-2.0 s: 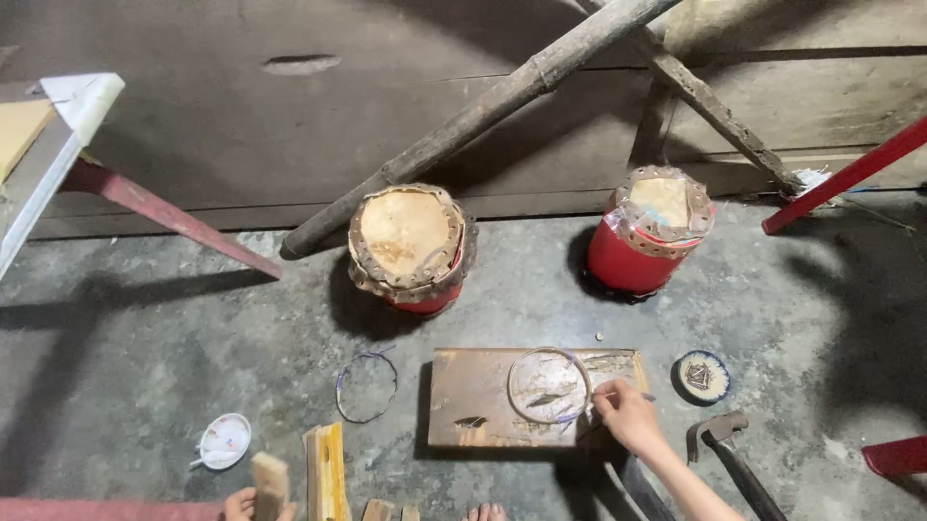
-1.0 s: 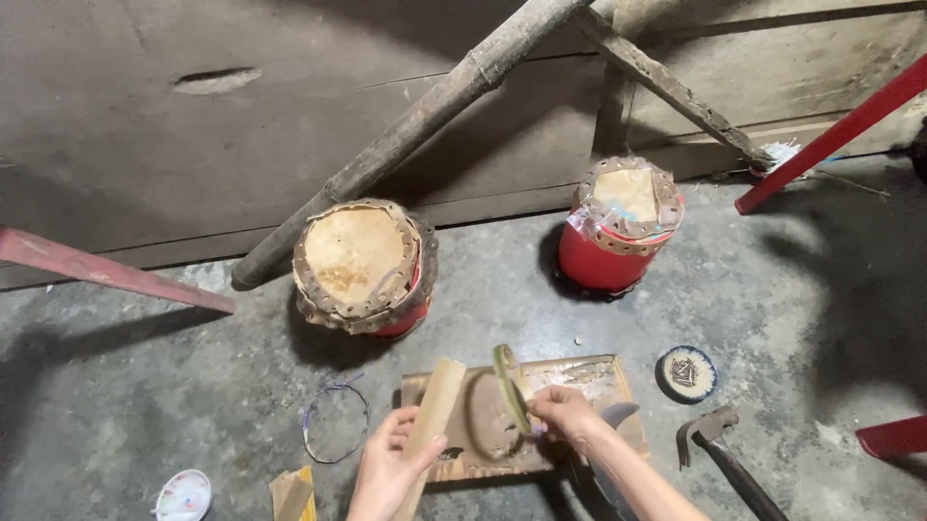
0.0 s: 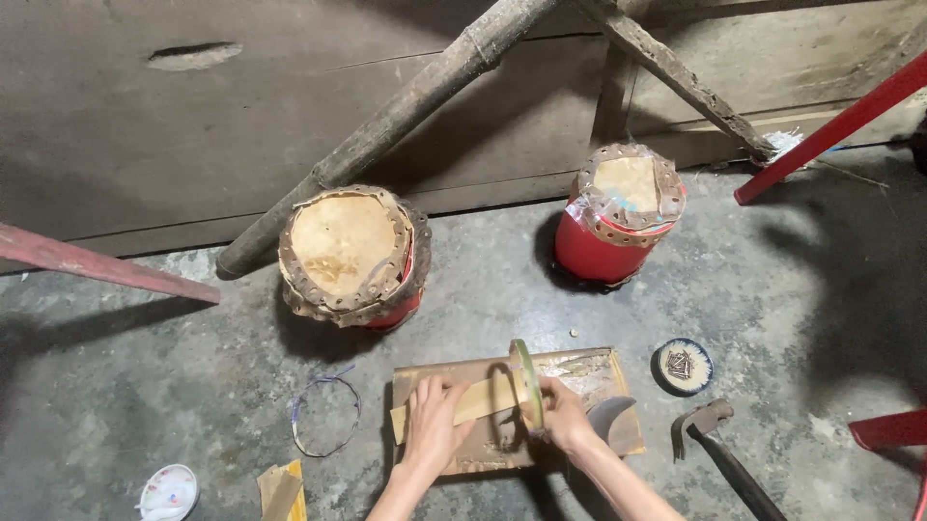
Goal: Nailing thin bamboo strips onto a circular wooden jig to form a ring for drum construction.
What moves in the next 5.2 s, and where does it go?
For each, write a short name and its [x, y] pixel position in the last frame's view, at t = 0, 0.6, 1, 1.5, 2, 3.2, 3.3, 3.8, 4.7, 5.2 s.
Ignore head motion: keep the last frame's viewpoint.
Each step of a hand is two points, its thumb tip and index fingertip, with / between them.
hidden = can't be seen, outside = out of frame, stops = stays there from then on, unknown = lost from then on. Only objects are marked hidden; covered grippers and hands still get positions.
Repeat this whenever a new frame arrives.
green bamboo ring: [526, 386] [529, 380] [534, 376] [547, 366] [542, 373] [520, 386] [520, 386] [517, 385] [511, 384] [513, 376]
left hand: [468, 424]/[466, 383] [409, 443]/[407, 405] [404, 440]/[405, 400] [394, 415]/[411, 435] [405, 428]/[410, 417] [409, 410]/[394, 380] [437, 412]/[439, 389] [511, 398]/[505, 379] [506, 393]/[504, 386] [508, 395]/[506, 378]
right hand: [521, 408]/[530, 382] [523, 403]/[527, 388] [525, 398]/[530, 377] [534, 388]/[535, 373] [532, 395]/[536, 377] [527, 400]/[520, 387] [525, 400]/[519, 388] [526, 404]/[519, 392] [524, 408]/[519, 385] [525, 399]/[517, 382]

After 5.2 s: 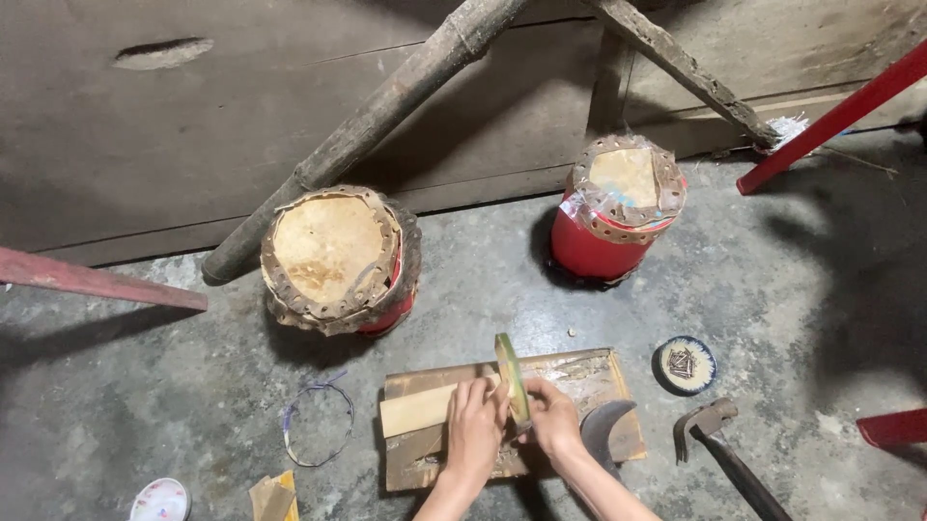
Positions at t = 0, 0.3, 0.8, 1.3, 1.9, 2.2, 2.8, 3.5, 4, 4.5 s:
small metal nail: hidden hidden hidden hidden hidden hidden [685, 363] [704, 350] [530, 377] hidden
right hand: [524, 404]/[516, 386] [523, 396]/[515, 386] [565, 377]/[555, 362] [707, 367]/[701, 359] [689, 359]/[689, 361] [689, 361]/[684, 358] [695, 360]/[693, 360] [716, 359]/[710, 354] [541, 385]/[542, 385] [538, 381]/[530, 363]

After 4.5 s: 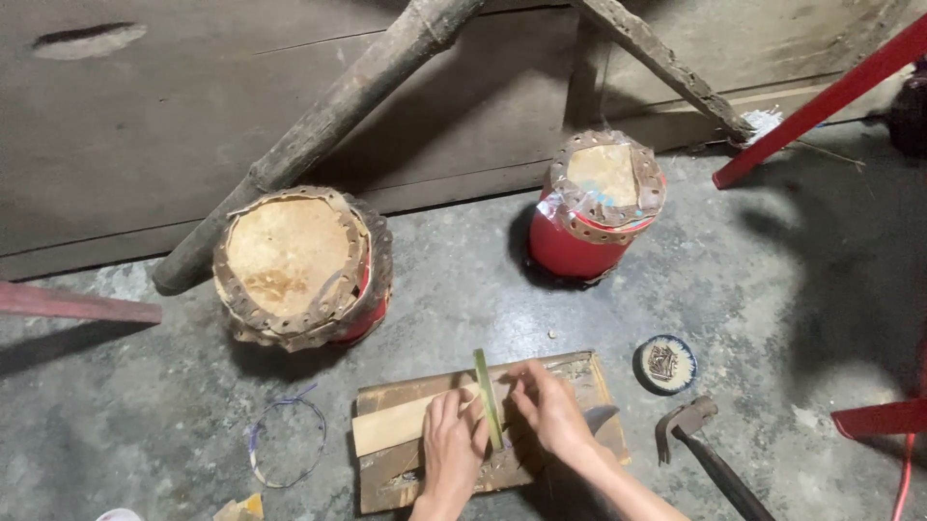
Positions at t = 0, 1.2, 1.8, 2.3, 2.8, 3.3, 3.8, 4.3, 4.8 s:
right hand: [519, 397]/[510, 379] [496, 383]/[482, 372] [485, 381]/[477, 403] [483, 392]/[473, 389] [485, 403]/[478, 415] [491, 414]/[489, 417] [496, 406]/[490, 414] [498, 407]/[489, 413] [503, 409]/[492, 397]

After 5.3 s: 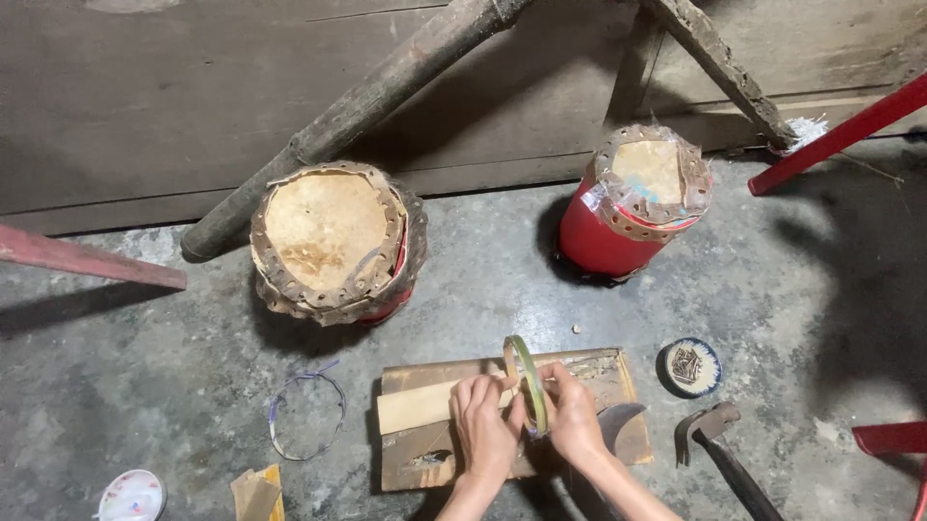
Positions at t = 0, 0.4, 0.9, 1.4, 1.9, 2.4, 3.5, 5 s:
claw hammer with black handle: [726, 459] [726, 459] [726, 459] [726, 459] [726, 459] [726, 459] [724, 457] [577, 421]
left hand: [519, 399]/[513, 386] [520, 402]/[514, 385] [520, 401]/[514, 385] [519, 401]/[514, 385] [515, 399]/[514, 390] [519, 395]/[516, 396] [515, 399]/[510, 396] [504, 410]/[503, 394]
right hand: [532, 393]/[531, 385] [530, 395]/[529, 387] [532, 393]/[519, 384] [526, 395]/[511, 383] [528, 401]/[521, 404] [548, 394]/[537, 381] [746, 499]/[757, 477] [584, 453]/[584, 423]

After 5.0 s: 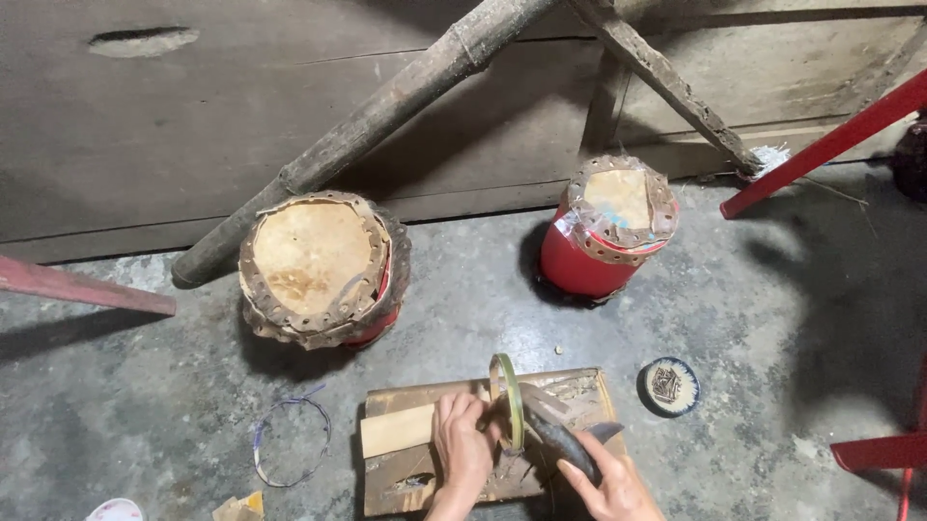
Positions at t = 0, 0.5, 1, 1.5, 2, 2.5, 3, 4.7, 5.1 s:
claw hammer with black handle: [558, 437] [553, 434] [552, 432] [555, 435] [558, 440] [555, 436] [548, 435] outside outside

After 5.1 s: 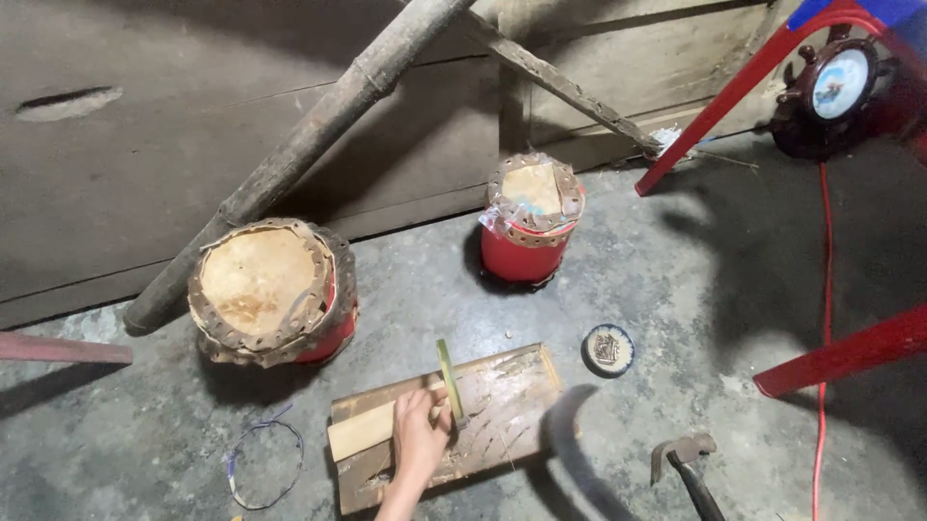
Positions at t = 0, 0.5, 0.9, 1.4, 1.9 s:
green bamboo ring: [450, 381] [452, 384] [448, 384] [459, 390] [467, 399]
left hand: [444, 415]/[444, 398] [439, 416]/[441, 404] [437, 413]/[440, 407] [429, 425]/[431, 385] [422, 439]/[431, 394]

